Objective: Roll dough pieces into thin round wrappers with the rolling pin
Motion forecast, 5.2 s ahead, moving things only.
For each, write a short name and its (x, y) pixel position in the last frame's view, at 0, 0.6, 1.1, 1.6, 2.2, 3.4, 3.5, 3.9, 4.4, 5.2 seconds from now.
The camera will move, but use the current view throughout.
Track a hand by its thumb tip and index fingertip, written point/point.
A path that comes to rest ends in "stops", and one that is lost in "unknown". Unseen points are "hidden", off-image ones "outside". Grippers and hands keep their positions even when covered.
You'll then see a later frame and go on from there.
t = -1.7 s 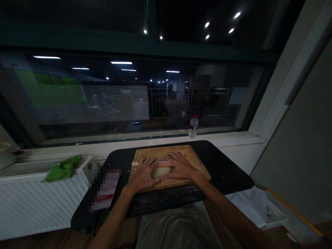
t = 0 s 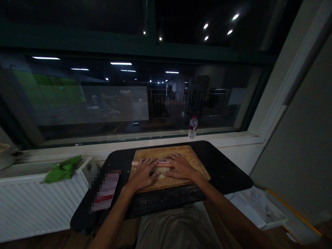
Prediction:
wooden rolling pin with red and white label: (158, 164) (158, 165) (158, 165) (158, 165) (158, 165) (159, 172) (159, 173) (159, 177) (159, 179) (158, 170)
left hand: (158, 171)/(161, 160) (158, 173)/(161, 161) (160, 175)/(161, 161) (160, 176)/(161, 161) (159, 172)/(160, 160) (144, 172)/(146, 170) (144, 173)/(146, 171) (144, 177)/(146, 175) (142, 180)/(145, 176) (142, 170)/(149, 165)
right hand: (163, 175)/(163, 160) (162, 177)/(163, 161) (162, 177)/(163, 161) (163, 177)/(163, 161) (163, 174)/(162, 160) (170, 176)/(164, 167) (170, 177)/(164, 168) (170, 180)/(163, 174) (169, 179)/(165, 178) (163, 172)/(161, 166)

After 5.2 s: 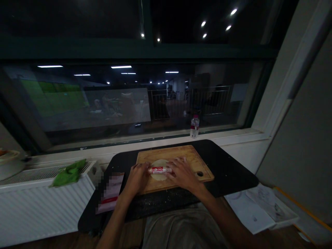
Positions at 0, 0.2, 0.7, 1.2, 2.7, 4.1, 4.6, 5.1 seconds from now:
left hand: (146, 171)/(152, 165) (153, 167)/(156, 162) (158, 177)/(161, 168) (158, 176)/(160, 166) (157, 173)/(161, 168) (162, 176)/(163, 169) (157, 172)/(163, 170) (158, 177)/(161, 176)
right hand: (167, 172)/(164, 166) (165, 172)/(162, 165) (163, 179)/(161, 165) (162, 180)/(161, 165) (166, 176)/(161, 167) (165, 177)/(161, 167) (167, 176)/(162, 172) (168, 180)/(162, 177)

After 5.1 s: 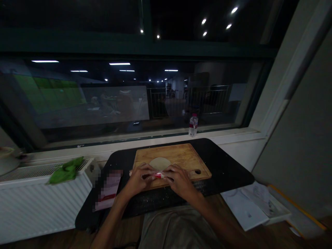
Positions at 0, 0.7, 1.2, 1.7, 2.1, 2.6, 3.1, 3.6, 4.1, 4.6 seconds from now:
wooden rolling pin with red and white label: (159, 174) (159, 169) (159, 169) (159, 175) (159, 171) (159, 163) (159, 162) (164, 149) stops
left hand: (156, 175)/(160, 174) (154, 165)/(157, 161) (148, 164)/(151, 159) (146, 171)/(149, 165) (148, 165)/(150, 159) (148, 159)/(149, 157) (147, 153)/(148, 154) (168, 171)/(164, 158) (167, 174)/(164, 158) (165, 176)/(165, 158)
right hand: (166, 178)/(160, 175) (166, 168)/(163, 164) (170, 161)/(168, 156) (170, 171)/(169, 165) (170, 164)/(169, 160) (166, 154)/(166, 154) (166, 165)/(165, 160) (169, 154)/(170, 150) stops

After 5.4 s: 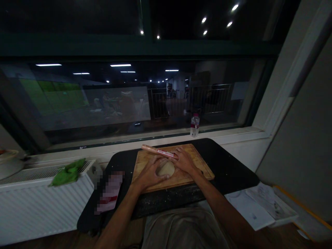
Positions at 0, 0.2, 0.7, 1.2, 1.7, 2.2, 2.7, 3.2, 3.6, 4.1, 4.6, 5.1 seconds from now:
wooden rolling pin with red and white label: (164, 153) (163, 158) (162, 163) (163, 163) (163, 166) (163, 170) (163, 173) (164, 177) (164, 170) (163, 162) (163, 167) (164, 174)
left hand: (168, 173)/(168, 158) (153, 157)/(154, 154) (149, 157)/(150, 154) (149, 159)/(151, 158) (148, 164)/(151, 163) (149, 167)/(150, 167) (149, 170)/(150, 171) (149, 172)/(150, 172) (151, 165)/(150, 160) (150, 155)/(150, 151) (151, 163)/(151, 157) (152, 172)/(151, 167)
right hand: (170, 158)/(170, 153) (169, 161)/(168, 155) (172, 156)/(166, 152) (171, 155)/(168, 147) (173, 158)/(171, 153) (174, 163)/(173, 158) (176, 169)/(174, 161) (178, 176)/(175, 166) (175, 164)/(173, 156) (170, 152)/(170, 145) (174, 158)/(173, 156) (177, 170)/(173, 162)

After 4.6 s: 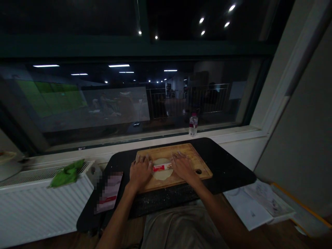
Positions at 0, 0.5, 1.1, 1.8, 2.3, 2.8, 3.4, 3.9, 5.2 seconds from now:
wooden rolling pin with red and white label: (162, 167) (163, 174) (163, 177) (161, 165) (161, 164) (162, 166) (163, 168) (164, 164) (165, 170)
left hand: (149, 163)/(149, 158) (150, 172)/(150, 167) (151, 179)/(150, 170) (151, 161)/(152, 156) (151, 160)/(151, 157) (152, 160)/(152, 156) (153, 158)/(153, 157) (154, 155)/(151, 158) (154, 157)/(154, 159)
right hand: (172, 158)/(171, 156) (175, 169)/(172, 162) (179, 177)/(173, 167) (169, 154)/(169, 153) (166, 151)/(165, 149) (171, 157)/(172, 156) (173, 166)/(175, 159) (171, 153)/(170, 150) (174, 177)/(174, 166)

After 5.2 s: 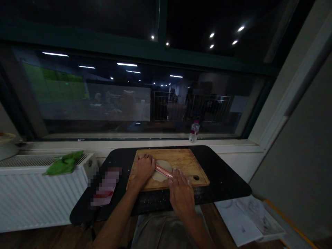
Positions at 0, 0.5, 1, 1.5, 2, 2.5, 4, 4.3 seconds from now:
wooden rolling pin with red and white label: (163, 172) (163, 167) (163, 163) (163, 165) (164, 168) (163, 172) (163, 165) (163, 166)
right hand: (171, 180)/(172, 169) (173, 167)/(174, 162) (171, 154)/(170, 150) (174, 158)/(170, 155) (175, 165)/(175, 159) (174, 178)/(174, 166) (173, 157)/(170, 154) (175, 159)/(172, 159)

